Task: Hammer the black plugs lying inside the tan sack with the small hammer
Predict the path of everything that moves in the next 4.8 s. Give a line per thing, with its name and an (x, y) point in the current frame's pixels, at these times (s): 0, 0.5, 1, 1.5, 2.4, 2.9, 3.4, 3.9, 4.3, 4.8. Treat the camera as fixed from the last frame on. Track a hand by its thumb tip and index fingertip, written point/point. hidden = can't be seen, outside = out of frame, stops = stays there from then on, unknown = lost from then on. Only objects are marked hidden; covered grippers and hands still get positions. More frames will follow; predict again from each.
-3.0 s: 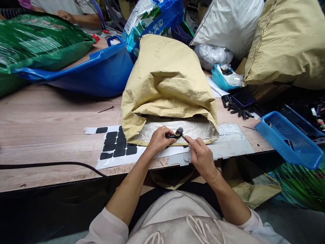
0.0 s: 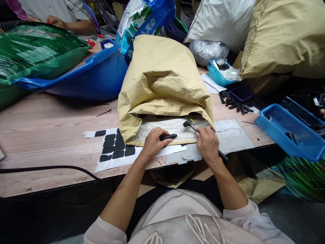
small hammer: (193, 127) (174, 135) (180, 134) (190, 128) (191, 129) (190, 128) (190, 128) (190, 128) (190, 129) (182, 132)
black plug: hidden hidden hidden hidden hidden hidden hidden (163, 129) (169, 134) (170, 135)
left hand: (170, 139)/(168, 137) (170, 139)/(166, 139) (170, 139)/(168, 138) (171, 138)/(170, 136) (178, 176)/(179, 173) (180, 189)/(182, 184) (166, 115)/(161, 113) (162, 132)/(162, 129) (172, 136)/(172, 133) (172, 137)/(172, 134)
right hand: (198, 132)/(196, 129) (184, 144)/(174, 135) (188, 141)/(182, 133) (196, 132)/(193, 128) (194, 133)/(193, 129) (194, 133)/(193, 128) (195, 133)/(193, 129) (194, 133)/(193, 129) (194, 132)/(193, 127) (188, 137)/(183, 130)

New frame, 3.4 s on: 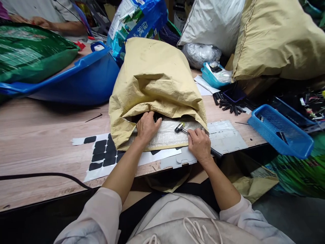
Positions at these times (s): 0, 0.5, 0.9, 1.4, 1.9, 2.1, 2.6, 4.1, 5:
small hammer: (185, 131) (185, 131) (185, 131) (177, 136) (173, 138) (177, 138) (186, 132) stops
black plug: hidden (157, 133) (164, 138) (165, 139) (163, 139) (165, 138) (164, 139) hidden hidden
left hand: (160, 119)/(156, 117) (156, 136)/(157, 133) (167, 140)/(167, 137) (167, 141)/(167, 138) (167, 140)/(166, 139) (166, 141)/(166, 139) (166, 141)/(165, 139) (176, 189)/(178, 185) (161, 134)/(161, 132)
right hand: (190, 136)/(188, 131) (190, 135)/(188, 132) (189, 135)/(188, 130) (183, 140)/(178, 134) (179, 144)/(173, 136) (183, 142)/(178, 135) (190, 135)/(188, 130) stops

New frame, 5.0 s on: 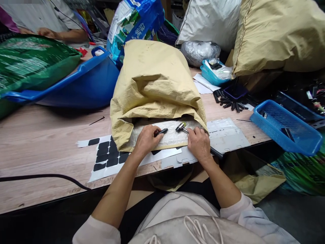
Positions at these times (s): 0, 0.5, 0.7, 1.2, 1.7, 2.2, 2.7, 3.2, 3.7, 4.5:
small hammer: (185, 130) (180, 132) (172, 135) (174, 137) (186, 130) (185, 130) (186, 131) (184, 131) (185, 131) (167, 140)
black plug: (161, 132) (165, 138) (164, 138) (164, 138) (167, 142) hidden hidden hidden hidden hidden
black plug: hidden hidden hidden hidden hidden hidden hidden (180, 117) (164, 136) (161, 138)
left hand: (162, 134)/(161, 132) (166, 140)/(166, 137) (167, 140)/(166, 138) (166, 140)/(167, 137) (169, 145)/(169, 143) unknown
right hand: (189, 135)/(188, 130) (185, 136)/(181, 129) (177, 142)/(171, 133) (181, 142)/(174, 134) (190, 135)/(186, 129) (190, 135)/(186, 129) (189, 135)/(186, 130) (189, 136)/(186, 130) (190, 134)/(186, 129) (174, 145)/(167, 138)

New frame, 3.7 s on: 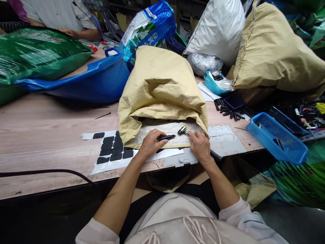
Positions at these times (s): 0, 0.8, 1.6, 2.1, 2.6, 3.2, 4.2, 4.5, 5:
small hammer: (187, 134) (171, 140) (188, 134) stops
black plug: (167, 137) (164, 138) (168, 139) (185, 179) hidden hidden hidden hidden hidden
black plug: hidden hidden hidden hidden hidden hidden (164, 122) (168, 138) (169, 138)
left hand: (166, 140)/(166, 137) (167, 141)/(166, 141) (168, 142)/(167, 139) (182, 177)/(182, 178) (175, 191)/(178, 186) (166, 117)/(167, 115) (165, 125)/(164, 124) (169, 141)/(169, 138) (170, 141)/(170, 138)
right hand: (191, 137)/(188, 132) (177, 145)/(170, 138) (192, 136)/(189, 132) (192, 138)/(189, 132) (191, 138)/(189, 132) (191, 138)/(189, 132) (191, 138)/(189, 132) (191, 138)/(189, 132) (190, 138)/(185, 131)

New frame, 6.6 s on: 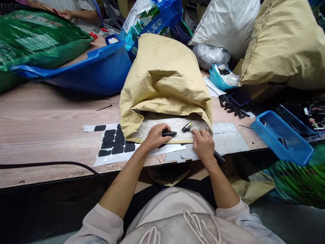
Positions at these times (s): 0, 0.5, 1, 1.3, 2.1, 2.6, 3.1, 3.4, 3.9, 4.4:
small hammer: (191, 131) (191, 131) (191, 131) (191, 131) (191, 131) (180, 134) (181, 134) (188, 132) (192, 130) (192, 130)
black plug: (170, 134) (176, 179) hidden hidden hidden hidden hidden hidden hidden hidden
black plug: hidden hidden hidden hidden (170, 134) (169, 134) (171, 134) (171, 134) (180, 182) hidden
left hand: (170, 137)/(170, 133) (174, 184)/(177, 178) (177, 157)/(179, 159) (161, 111)/(159, 110) (172, 138)/(172, 134) (172, 138)/(171, 134) (171, 137)/(171, 135) (171, 137)/(172, 134) (180, 181)/(182, 181) (183, 152)/(183, 158)
right hand: (196, 135)/(192, 130) (195, 136)/(192, 130) (195, 136)/(192, 130) (195, 136)/(192, 130) (195, 135)/(192, 129) (185, 138)/(179, 131) (185, 139)/(179, 132) (192, 135)/(188, 128) (195, 134)/(192, 128) (195, 134)/(192, 129)

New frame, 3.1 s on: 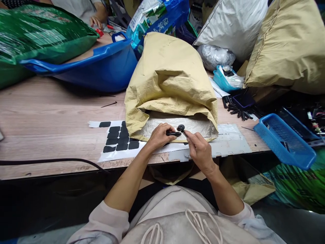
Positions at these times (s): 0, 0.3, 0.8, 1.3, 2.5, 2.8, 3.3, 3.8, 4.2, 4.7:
small hammer: (184, 134) (191, 132) (195, 130) (194, 130) (194, 130) (194, 130) (188, 134) (180, 135) (186, 136) (195, 126)
black plug: (174, 134) (174, 133) (182, 181) hidden hidden hidden hidden hidden hidden hidden
black plug: hidden hidden hidden hidden (182, 117) (174, 133) (174, 133) (171, 133) (172, 133) (186, 170)
left hand: (174, 137)/(174, 134) (174, 136)/(174, 133) (182, 180)/(184, 180) (186, 151)/(186, 157) (181, 120)/(182, 119) (175, 135)/(175, 133) (176, 135)/(176, 132) (175, 134)/(175, 134) (175, 135)/(176, 132) (184, 170)/(187, 167)
right hand: (189, 139)/(183, 131) (195, 135)/(191, 128) (198, 134)/(195, 128) (197, 134)/(195, 128) (197, 135)/(195, 129) (198, 134)/(195, 129) (192, 139)/(186, 132) (187, 140)/(180, 133) (192, 139)/(186, 132) (199, 131)/(196, 125)

